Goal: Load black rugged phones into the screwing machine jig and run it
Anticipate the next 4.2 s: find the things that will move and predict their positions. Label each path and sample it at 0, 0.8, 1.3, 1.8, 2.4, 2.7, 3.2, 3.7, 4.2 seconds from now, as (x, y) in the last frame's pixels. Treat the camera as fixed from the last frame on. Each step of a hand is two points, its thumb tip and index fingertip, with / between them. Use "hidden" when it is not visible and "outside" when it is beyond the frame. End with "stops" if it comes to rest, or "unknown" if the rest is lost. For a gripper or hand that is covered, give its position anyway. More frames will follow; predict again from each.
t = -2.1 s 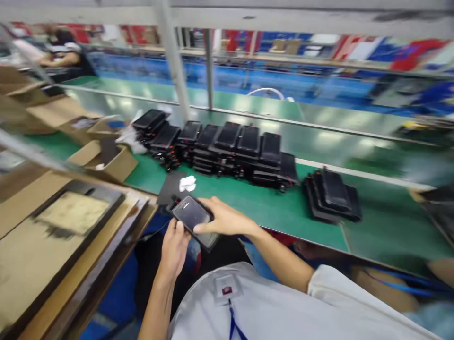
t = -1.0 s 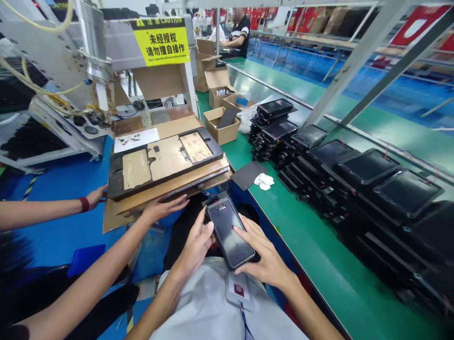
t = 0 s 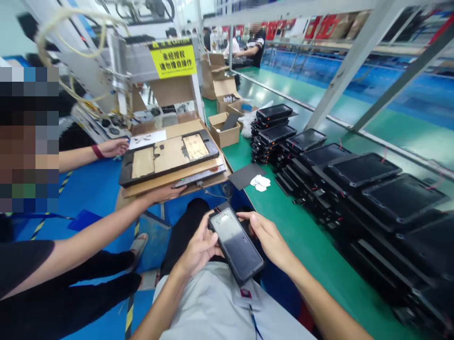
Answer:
black rugged phone: (236, 245) (237, 248) (240, 241) (242, 238) (241, 237) (241, 235) (243, 230) stops
left hand: (218, 233)/(217, 211) (223, 233)/(224, 219) (227, 229)/(227, 217) (229, 237)/(235, 241) (227, 237)/(233, 240) (225, 234)/(228, 235) (220, 240)/(221, 226) (225, 241)/(223, 220) (226, 242)/(229, 237)
right hand: (252, 215)/(238, 215) (230, 212)/(226, 221) (237, 211)/(231, 219) (241, 207)/(234, 212) stops

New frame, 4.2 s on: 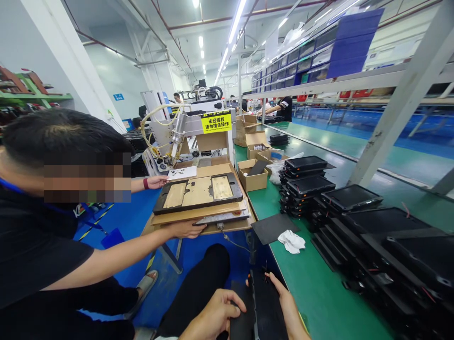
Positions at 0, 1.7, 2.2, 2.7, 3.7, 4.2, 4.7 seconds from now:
black rugged phone: (267, 306) (265, 309) (268, 308) (261, 300) (171, 187) (174, 191) (176, 193)
black separator sheet: (242, 312) (245, 303) (248, 301) (241, 296) (143, 259) (154, 257) (158, 260)
left hand: (240, 315)/(245, 309) (248, 309)/(253, 318) (248, 307)/(252, 322) (243, 304)/(248, 321) (133, 242)/(141, 228) (144, 241)/(154, 229) (148, 246)/(160, 231)

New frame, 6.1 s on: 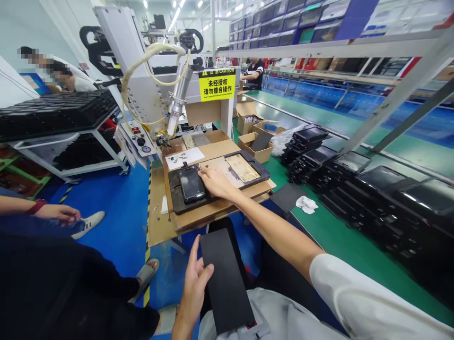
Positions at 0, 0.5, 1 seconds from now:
black separator sheet: (226, 280) (229, 278) (234, 277)
left hand: (212, 260)/(197, 237) (219, 257)/(205, 240) (231, 260)/(212, 242)
right hand: (203, 173)/(200, 177) (248, 219)/(236, 211) (247, 225)/(244, 200)

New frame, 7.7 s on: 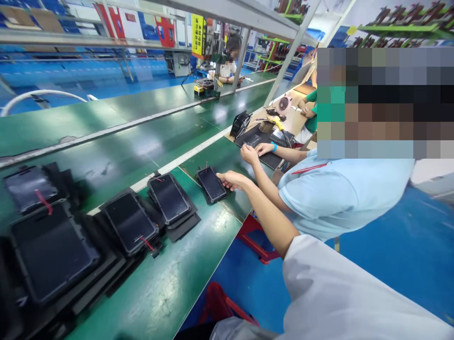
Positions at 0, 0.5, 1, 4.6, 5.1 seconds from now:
black rugged phone: (211, 183) (213, 185) hidden outside outside

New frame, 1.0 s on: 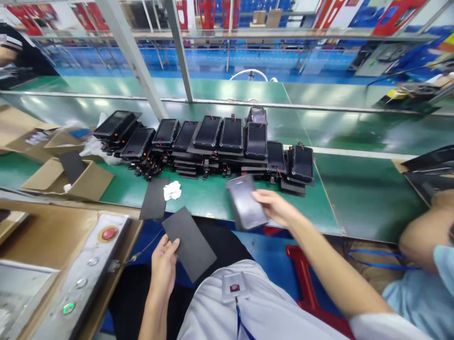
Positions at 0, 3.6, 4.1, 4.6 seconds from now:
black separator sheet: (189, 244) hidden outside outside

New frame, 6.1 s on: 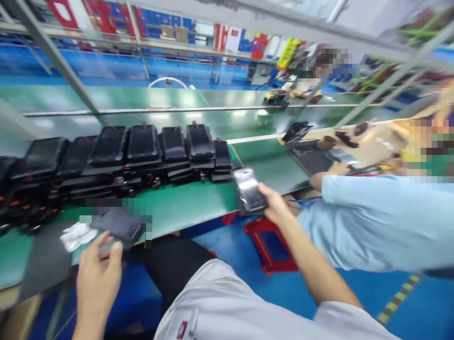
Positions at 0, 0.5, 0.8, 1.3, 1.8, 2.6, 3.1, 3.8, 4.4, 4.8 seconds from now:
black rugged phone: (249, 190) (265, 174) (265, 174) (265, 174) hidden hidden hidden hidden hidden hidden
black rugged phone: (118, 224) (118, 224) (128, 219) (114, 220) (7, 318) hidden hidden hidden hidden hidden
black separator sheet: (251, 211) (267, 188) (267, 188) (267, 188) hidden hidden hidden hidden hidden hidden
left hand: (126, 238)/(115, 227) (122, 242)/(116, 236) (127, 243)/(122, 239) (99, 241)/(111, 228) outside unknown
right hand: (259, 185)/(254, 188) (263, 165)/(270, 163) (135, 228)/(142, 200) (113, 237)/(119, 198) outside unknown

